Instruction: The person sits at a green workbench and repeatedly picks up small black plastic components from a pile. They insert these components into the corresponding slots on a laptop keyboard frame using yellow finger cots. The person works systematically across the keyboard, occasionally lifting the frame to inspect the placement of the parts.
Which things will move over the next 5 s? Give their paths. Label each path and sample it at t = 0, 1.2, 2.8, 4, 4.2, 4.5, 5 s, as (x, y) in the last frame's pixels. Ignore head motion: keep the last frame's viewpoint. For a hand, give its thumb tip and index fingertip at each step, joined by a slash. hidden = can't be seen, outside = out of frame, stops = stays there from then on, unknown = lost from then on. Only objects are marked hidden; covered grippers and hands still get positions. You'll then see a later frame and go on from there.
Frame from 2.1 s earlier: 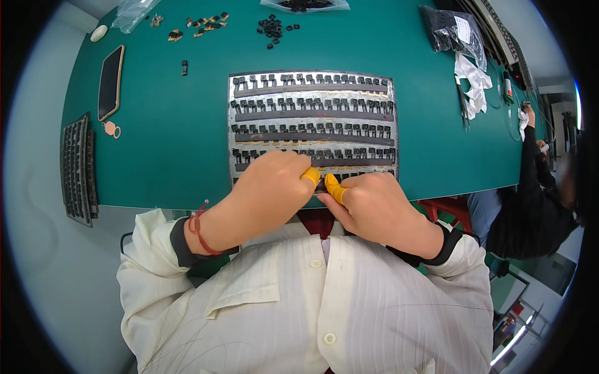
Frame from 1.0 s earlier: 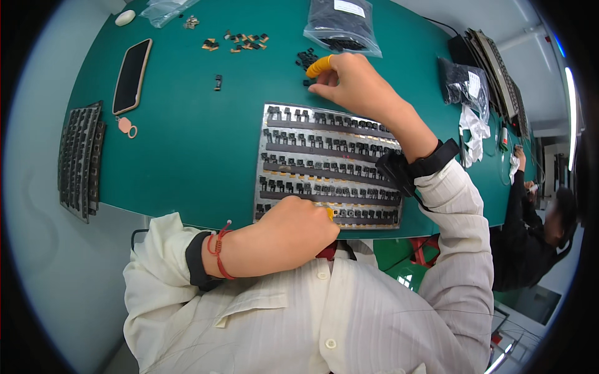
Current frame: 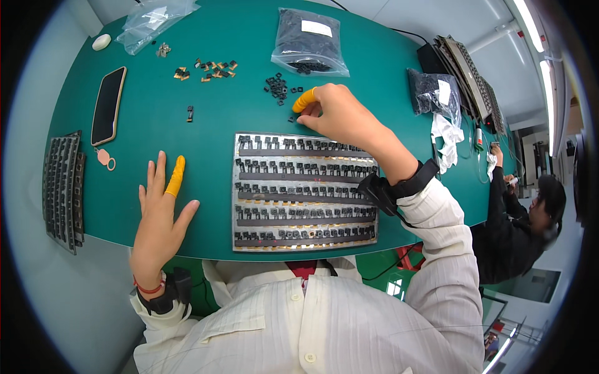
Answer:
metal tray with rows of black components: (306, 193) (306, 193) (316, 206) (313, 204) (309, 204) stops
left hand: (191, 203)/(176, 168) (188, 196)/(175, 159) (210, 223)/(239, 200) (192, 204)/(249, 167) (200, 213)/(255, 173) (198, 215)/(253, 179) (198, 211)/(248, 178)
right hand: (303, 119)/(302, 110) (312, 249)/(322, 241) (399, 242)/(398, 205) (386, 171)/(373, 148) stops

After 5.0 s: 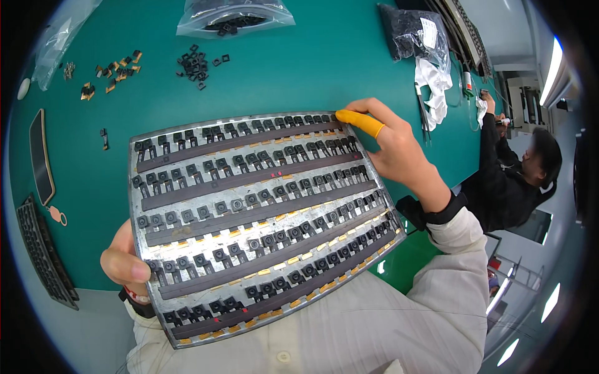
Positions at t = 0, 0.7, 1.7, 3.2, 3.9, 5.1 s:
metal tray with rows of black components: (263, 212) (263, 212) (264, 209) (247, 211) (253, 207) (268, 205)
left hand: (140, 268)/(186, 195) (147, 276)/(188, 193) (144, 265)/(199, 186) (160, 261)/(209, 182) (163, 252)/(210, 183) (143, 248)/(191, 177)
right hand: (359, 142)/(342, 118) (359, 141)/(341, 118) (372, 113)/(370, 94) (283, 73)/(253, 71) (257, 114)/(245, 118) (393, 132)/(371, 124)

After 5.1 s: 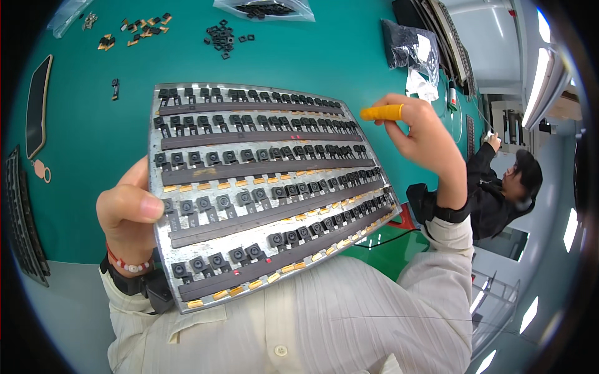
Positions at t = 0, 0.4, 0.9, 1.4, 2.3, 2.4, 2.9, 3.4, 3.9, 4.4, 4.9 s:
metal tray with rows of black components: (275, 174) (277, 174) (274, 166) (275, 167) (269, 165) (268, 163) (264, 167) (269, 176) (268, 187) (262, 186) (258, 184)
left hand: (141, 199)/(200, 139) (125, 198)/(196, 137) (111, 182)/(175, 131) (107, 184)/(180, 141) (111, 186)/(183, 131) (112, 185)/(180, 136) (119, 183)/(200, 127) (153, 200)/(216, 133) (160, 223)/(231, 142) (168, 227)/(230, 144) (163, 222)/(226, 141)
right hand: (390, 123)/(372, 115) (372, 145)/(368, 121) (364, 156)/(368, 121) (364, 167)/(367, 136) (364, 158)/(340, 133) (363, 158)/(341, 133) (364, 182)/(378, 126) (378, 228)/(391, 167) (362, 152)/(308, 148) (327, 175)/(299, 172) (333, 160)/(298, 160)

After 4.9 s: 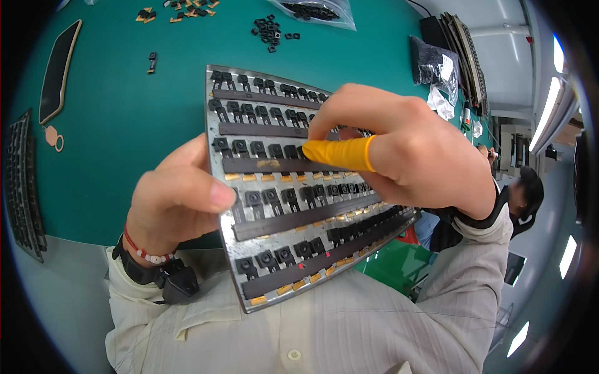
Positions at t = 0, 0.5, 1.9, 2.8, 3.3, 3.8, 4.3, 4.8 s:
metal tray with rows of black components: (311, 170) (310, 169) (305, 165) (305, 164) (308, 167) (312, 159) (317, 157) (304, 150)
left hand: (213, 196)/(277, 129) (210, 191)/(275, 125) (225, 171)/(285, 129) (235, 178)/(284, 131) (221, 169)/(282, 127) (197, 158)/(265, 121) (181, 150)/(254, 115) (159, 135)/(222, 108)
right hand: (371, 158)/(345, 154) (380, 157)/(348, 150) (346, 132)/(297, 124) (333, 146)/(312, 146) (332, 125)/(300, 128) (442, 133)/(411, 128) (419, 185)/(417, 162) (408, 231)/(424, 169)

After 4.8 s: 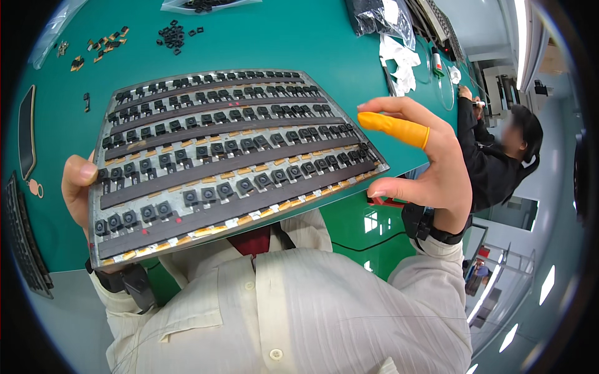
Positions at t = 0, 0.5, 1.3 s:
left hand: (92, 165)/(140, 123) (83, 161)/(127, 128) (94, 164)/(141, 114)
right hand: (365, 201)/(369, 122) (338, 208)/(342, 125) (299, 192)/(269, 139)

